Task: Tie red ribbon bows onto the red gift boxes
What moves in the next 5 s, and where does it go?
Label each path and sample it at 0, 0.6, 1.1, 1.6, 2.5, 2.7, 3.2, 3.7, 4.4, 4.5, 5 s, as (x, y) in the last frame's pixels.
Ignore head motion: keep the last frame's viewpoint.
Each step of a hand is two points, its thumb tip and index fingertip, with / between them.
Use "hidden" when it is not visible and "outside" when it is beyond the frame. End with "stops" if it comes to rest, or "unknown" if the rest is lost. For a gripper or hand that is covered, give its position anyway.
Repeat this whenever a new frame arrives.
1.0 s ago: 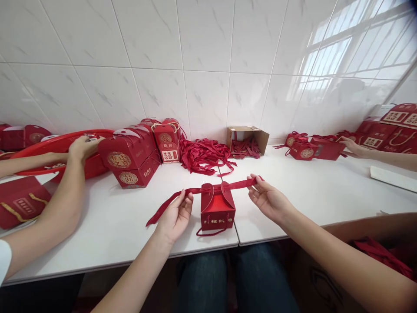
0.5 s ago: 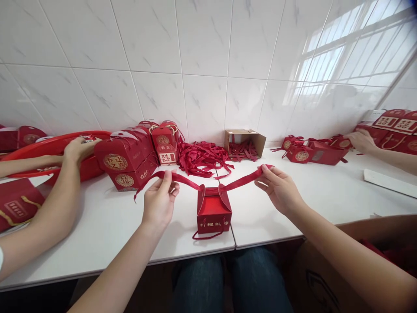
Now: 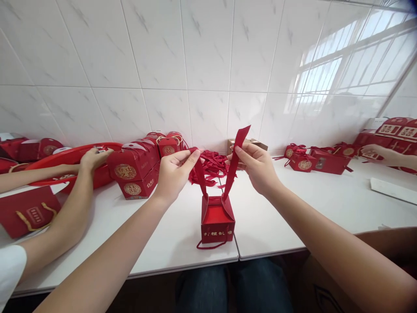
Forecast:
red gift box: (217, 221) (217, 221) (217, 221) (217, 221) (216, 219) (218, 218) (220, 223) (220, 209) (224, 222) stops
red ribbon: (229, 178) (214, 145) (216, 159) (212, 163) (215, 203) (217, 204) (219, 207) (218, 189) (220, 204) (221, 204) (217, 209)
left hand: (202, 152)/(204, 154) (213, 146)/(198, 122) (215, 163)/(210, 139) (207, 160)/(210, 143) (207, 205)/(201, 209) (200, 202)/(196, 208) (205, 207)/(206, 222) (211, 196)/(214, 191) (214, 209)/(222, 207) (214, 209)/(222, 211) (200, 209)/(203, 213)
right hand: (236, 146)/(233, 150) (219, 144)/(219, 149) (220, 155)/(212, 160) (225, 166)/(212, 162) (226, 202)/(222, 192) (226, 199)/(230, 194) (241, 207)/(245, 211) (231, 185)/(224, 190) (225, 209)/(226, 211) (226, 211)/(228, 211) (232, 210)/(233, 211)

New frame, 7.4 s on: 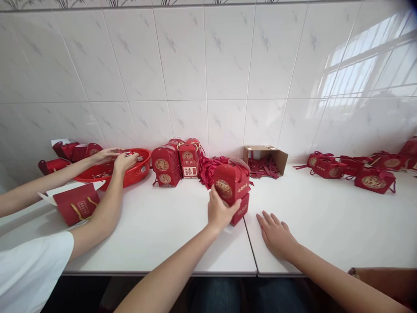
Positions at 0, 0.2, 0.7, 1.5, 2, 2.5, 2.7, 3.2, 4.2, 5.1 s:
red gift box: (238, 210) (243, 208) (243, 208) (243, 208) (246, 205) (238, 234) (238, 234) (237, 234) (241, 236) (241, 235)
red gift box: (231, 183) (239, 180) (202, 195) (209, 197) stops
red ribbon: hidden hidden hidden (259, 184) (301, 179) (272, 221) (272, 225) (254, 227) (247, 230) (242, 219)
left hand: (238, 199)/(215, 184) (244, 195)/(221, 182) (202, 212)/(193, 197) (203, 204)/(196, 187) (248, 213)/(246, 195) (241, 223)/(247, 218) (244, 217)/(247, 216) (235, 199)/(237, 199) (222, 210)/(220, 206) (227, 211)/(224, 212)
right hand: (265, 228)/(258, 215) (264, 227)/(258, 215) (266, 212)/(260, 212) (268, 180)/(267, 185) (302, 151)/(307, 155) (257, 211)/(271, 224) (254, 213)/(264, 224) (241, 204)/(239, 207) (235, 209)/(237, 219) (254, 221)/(257, 226)

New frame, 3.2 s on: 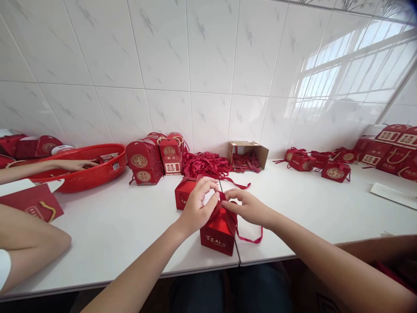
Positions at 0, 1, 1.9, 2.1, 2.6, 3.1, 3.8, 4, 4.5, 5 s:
red ribbon: (236, 222) (230, 225) (225, 214) (227, 210) (226, 210) (225, 207) (247, 185) (240, 175) (232, 157) (225, 179)
left hand: (218, 195)/(219, 195) (205, 207)/(202, 203) (210, 207)/(207, 208) (211, 209)/(205, 218) (197, 209)/(192, 213) (199, 216)/(201, 216) (204, 164)/(204, 160) (212, 151)/(215, 150) (231, 156)/(230, 171) (213, 173)/(211, 188)
right hand: (223, 200)/(222, 203) (218, 205)/(219, 215) (236, 216)/(239, 220) (240, 211)/(247, 223) (251, 206)/(258, 206) (248, 202)/(239, 216) (255, 162)/(251, 163) (248, 155)/(246, 155) (238, 158)/(234, 160) (242, 177)/(229, 179)

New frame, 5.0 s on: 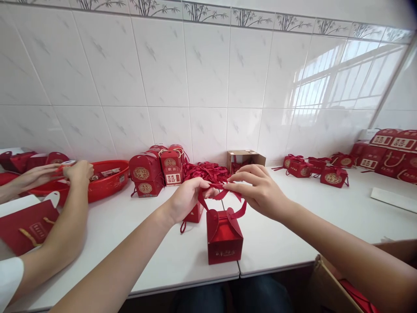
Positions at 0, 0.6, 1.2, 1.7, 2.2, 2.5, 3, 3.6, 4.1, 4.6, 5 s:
red gift box: (224, 238) (222, 236) (221, 233) (222, 235) (223, 239) (223, 237) (229, 233) (267, 234) (284, 199) (313, 180) (313, 180)
red gift box: (195, 212) (195, 212) (195, 212) (195, 212) (195, 212) (195, 212) (195, 212) (205, 197) (193, 202) (196, 208) (204, 223)
red ribbon: (220, 189) (220, 219) (219, 218) (221, 218) (222, 216) (221, 220) (229, 216) hidden (285, 191) (315, 172) (315, 172)
red ribbon: (235, 193) (235, 193) (235, 193) (235, 193) (235, 193) (235, 193) (235, 193) (235, 193) (235, 193) (232, 195) (245, 182)
left hand: (210, 184)/(208, 198) (159, 227)/(151, 242) (210, 219)/(201, 224) (213, 218)/(216, 227) (213, 225)/(224, 228) (209, 220)/(213, 225) (202, 217)/(204, 217) (202, 227)/(188, 196) (199, 210)/(188, 192) (198, 217)/(192, 200) (204, 227)/(199, 204)
right hand: (236, 187)/(224, 189) (280, 208)/(282, 214) (234, 219)/(234, 211) (238, 206)/(241, 219) (225, 229)/(227, 230) (230, 229)/(231, 230) (236, 219)/(231, 212) (204, 226)/(200, 232) (250, 207)/(244, 200) (245, 205)/(239, 198) (264, 169)/(259, 161)

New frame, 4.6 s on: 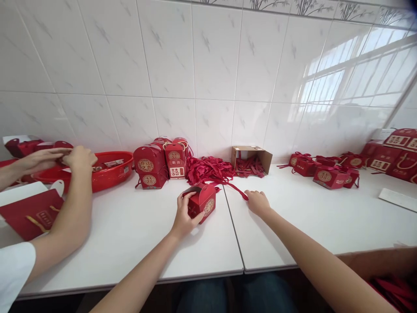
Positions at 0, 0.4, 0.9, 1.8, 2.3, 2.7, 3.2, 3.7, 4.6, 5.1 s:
red gift box: (202, 203) (213, 218) (220, 229) (221, 229) (221, 229) (217, 227) (226, 239) (228, 239) (230, 238) (231, 235)
red ribbon: (238, 190) (259, 178) (258, 235) (253, 243) (236, 242) (252, 201) (235, 222) (227, 219) (231, 221) (233, 219)
left hand: (203, 211)/(196, 194) (209, 222)/(204, 198) (217, 209)/(221, 205) (220, 212)/(224, 204) (218, 201)/(222, 203) (207, 204)/(209, 204) (206, 207)/(204, 201) (209, 204)/(209, 203) (222, 213)/(218, 217) (209, 213)/(198, 226)
right hand: (250, 202)/(244, 194) (275, 166)/(270, 157) (250, 205)/(260, 219) (238, 220)/(243, 232) (232, 209)/(229, 201) (260, 177)/(257, 186) (220, 203)/(223, 210) (219, 204)/(223, 216) (239, 217)/(249, 222) (251, 217)/(261, 218)

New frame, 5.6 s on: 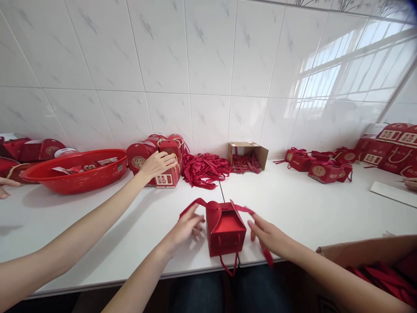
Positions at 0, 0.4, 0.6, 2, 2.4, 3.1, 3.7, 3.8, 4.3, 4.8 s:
red gift box: (225, 230) (226, 229) (227, 229) (228, 230) (228, 230) (228, 230) (230, 228) (230, 228) (239, 232) (235, 237)
red ribbon: (225, 207) (230, 205) (234, 204) (230, 164) (221, 182) (225, 212) (225, 215) (226, 214) (230, 208) (230, 212)
right hand: (249, 222)/(243, 220) (276, 180)/(270, 181) (269, 169)/(266, 169) (233, 169)/(224, 166) (240, 183)/(224, 185) (268, 204)/(264, 201) (246, 212)/(251, 211) (252, 217)/(259, 223) (235, 206)/(239, 217) (234, 222)/(234, 223)

